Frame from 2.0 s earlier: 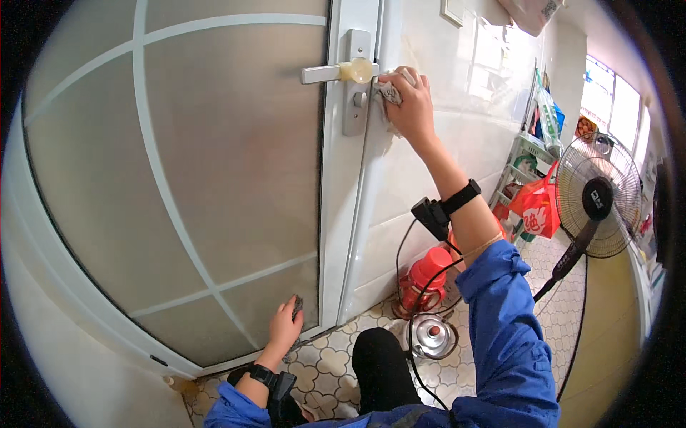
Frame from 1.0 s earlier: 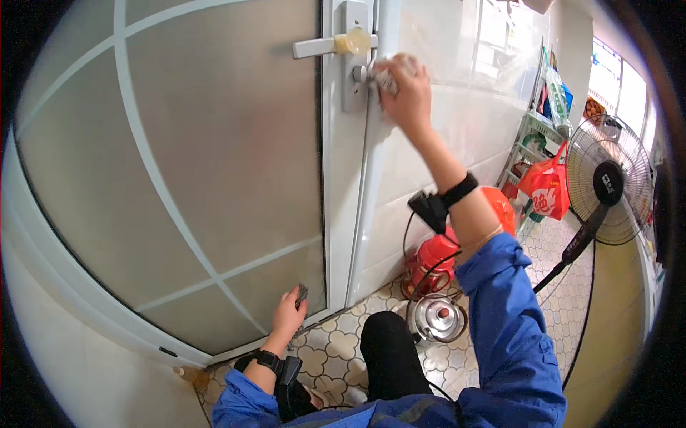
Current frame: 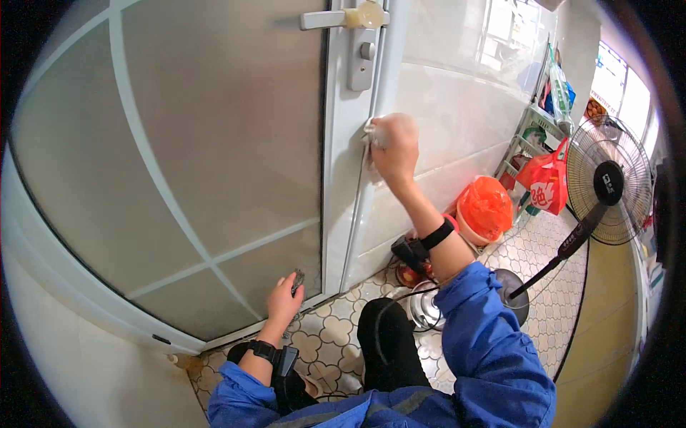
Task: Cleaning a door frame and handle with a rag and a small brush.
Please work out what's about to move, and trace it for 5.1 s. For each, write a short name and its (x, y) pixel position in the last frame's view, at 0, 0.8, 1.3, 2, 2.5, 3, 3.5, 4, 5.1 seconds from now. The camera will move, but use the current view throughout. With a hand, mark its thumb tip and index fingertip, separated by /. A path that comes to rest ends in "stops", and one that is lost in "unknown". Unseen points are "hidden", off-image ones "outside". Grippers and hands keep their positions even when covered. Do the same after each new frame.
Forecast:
white crumpled rag: (374, 141) (373, 142) (356, 117) (354, 130) (345, 253) (322, 285) (313, 293) (309, 295) (305, 301)
steel wool scrubber: (297, 282) (296, 285) (303, 285) (302, 284) (335, 157) (323, 125) (320, 134) (327, 141) (326, 111)
left hand: (301, 287)/(293, 274) (301, 289)/(292, 276) (307, 289)/(299, 277) (307, 288)/(300, 277) (328, 182)/(343, 157) (305, 144)/(333, 118) (313, 138)/(342, 116) (325, 144)/(348, 130) (328, 111)/(351, 93)
right hand: (377, 139)/(374, 122) (372, 147)/(368, 129) (356, 118)/(351, 100) (357, 132)/(354, 117) (345, 255)/(344, 246) (327, 288)/(322, 276) (314, 294)/(310, 285) (310, 297)/(306, 287) (306, 304)/(301, 294)

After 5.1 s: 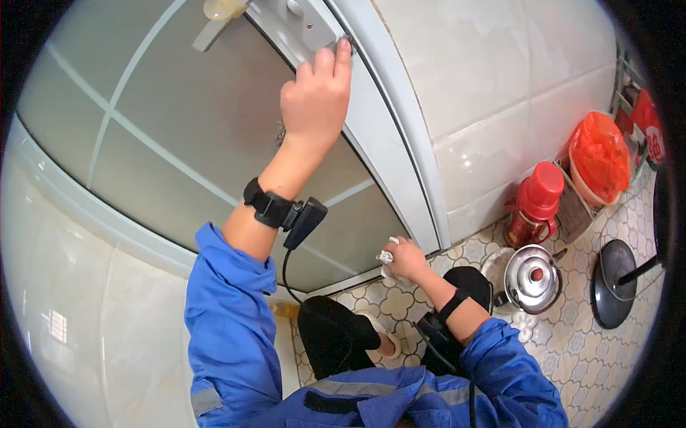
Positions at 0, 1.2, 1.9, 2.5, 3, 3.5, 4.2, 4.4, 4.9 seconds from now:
white crumpled rag: (387, 260) (387, 257) (388, 257) (392, 256) (393, 261) (395, 262) (399, 263) (399, 262) (399, 245)
steel wool scrubber: (322, 77) (352, 185) (362, 189) (356, 189) (349, 170) (345, 170) (345, 170) (341, 160) (326, 138)
left hand: (326, 75)/(341, 46) (382, 176)/(399, 156) (399, 183)/(410, 173) (399, 181)/(404, 172) (351, 167)/(369, 153) (354, 166)/(369, 152) (356, 165)/(370, 153) (350, 158)/(363, 142) (335, 134)/(351, 115)
right hand: (388, 263)/(384, 252) (394, 264)/(387, 253) (395, 264)/(389, 253) (398, 263)/(388, 251) (398, 266)/(391, 253) (400, 267)/(393, 257) (400, 272)/(395, 257) (401, 271)/(395, 256) (391, 233)/(392, 225)

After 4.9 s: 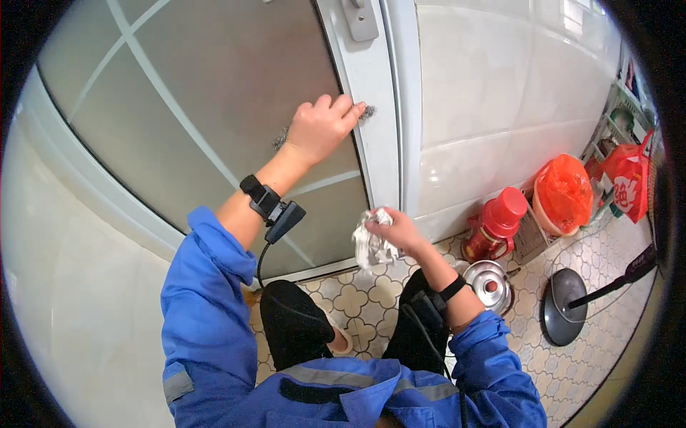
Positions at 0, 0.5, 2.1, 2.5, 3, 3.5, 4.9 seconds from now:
white crumpled rag: (373, 238) (414, 180) (369, 107) (372, 131) (403, 56) outside outside
steel wool scrubber: (333, 122) (332, 115) (275, 204) (289, 211) (264, 216) (268, 226) (270, 234)
left hand: (342, 120)/(362, 107) (341, 105)/(355, 93) (280, 198)/(281, 187) (292, 205)/(293, 196) (269, 205)/(268, 197) (272, 212)/(271, 203) (274, 212)/(274, 203)
right hand: (367, 225)/(368, 218) (415, 158)/(417, 149) (372, 120)/(363, 101) (381, 136)/(366, 124) (404, 51)/(419, 30) outside outside

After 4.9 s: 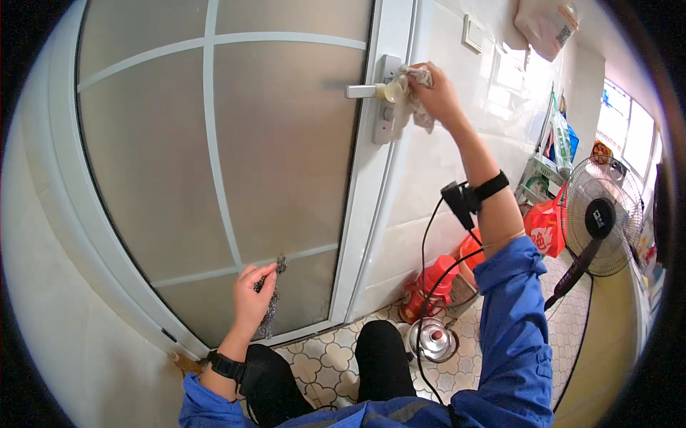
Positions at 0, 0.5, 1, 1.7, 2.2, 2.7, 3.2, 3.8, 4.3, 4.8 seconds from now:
white crumpled rag: (412, 96) (407, 68) (402, 75) (401, 72) (410, 67) (416, 89) (424, 67) (405, 98) (371, 177) (331, 142)
steel wool scrubber: (267, 294) (272, 293) (283, 282) (285, 283) (280, 286) (289, 284) (275, 284) (285, 288) (289, 301) (283, 311)
left hand: (273, 274)/(273, 266) (276, 275)/(276, 266) (289, 269)/(289, 261) (289, 270)/(290, 261) (283, 269)/(283, 260) (294, 265)/(295, 256) (279, 262)/(282, 253) (289, 268)/(290, 259) (290, 281)/(292, 273) (286, 292)/(286, 286)
right hand: (406, 77)/(407, 69) (396, 53)/(392, 39) (404, 70)/(377, 61) (406, 66)/(381, 61) (400, 53)/(399, 43) (417, 71)/(411, 70) (421, 42)/(427, 45) (412, 88)/(408, 76) (375, 179)/(379, 160) (334, 137)/(328, 118)

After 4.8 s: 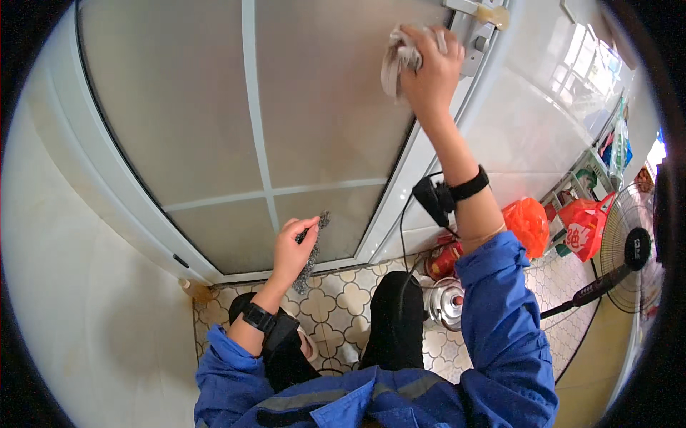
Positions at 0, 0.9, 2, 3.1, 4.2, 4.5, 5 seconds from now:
white crumpled rag: (401, 59) (311, 135) (294, 50) (216, 102) (87, 99) (162, 190) (253, 57)
steel wool scrubber: (309, 249) (320, 254) (312, 242) (209, 284) (184, 287) (173, 286) (110, 197)
left hand: (315, 228)/(317, 220) (328, 247)/(329, 240) (314, 239)/(315, 233) (209, 276)/(208, 269) (187, 288)/(183, 282) (173, 283)/(170, 275) (100, 181)/(99, 171)
right hand: (404, 54)/(401, 30) (320, 139)/(299, 126) (302, 44)/(280, 20) (232, 98)/(197, 94) (94, 100)/(83, 100) (161, 208)/(153, 204) (265, 59)/(226, 43)

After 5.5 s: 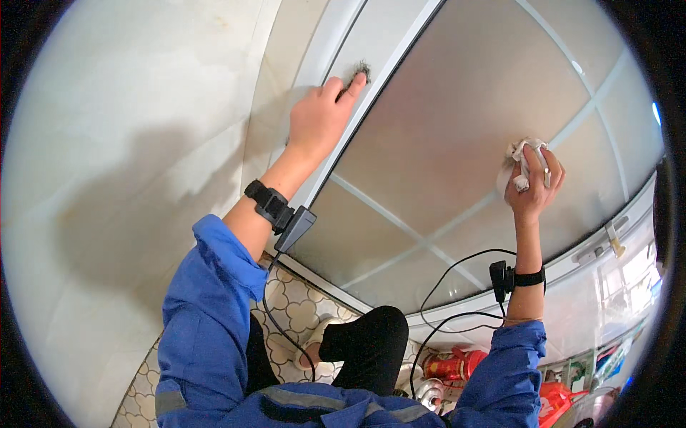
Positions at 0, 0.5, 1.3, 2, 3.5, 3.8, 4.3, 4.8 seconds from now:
steel wool scrubber: (349, 86) (345, 77) (353, 69) (343, 93) (339, 74) (340, 76) (344, 85) (339, 95)
left hand: (346, 97)/(363, 77) (348, 87)/(355, 75) (360, 72)/(359, 71) (353, 90)/(352, 88) (354, 74)/(355, 71) (352, 74)/(355, 71) (357, 86)/(360, 81) (353, 92)/(353, 91)

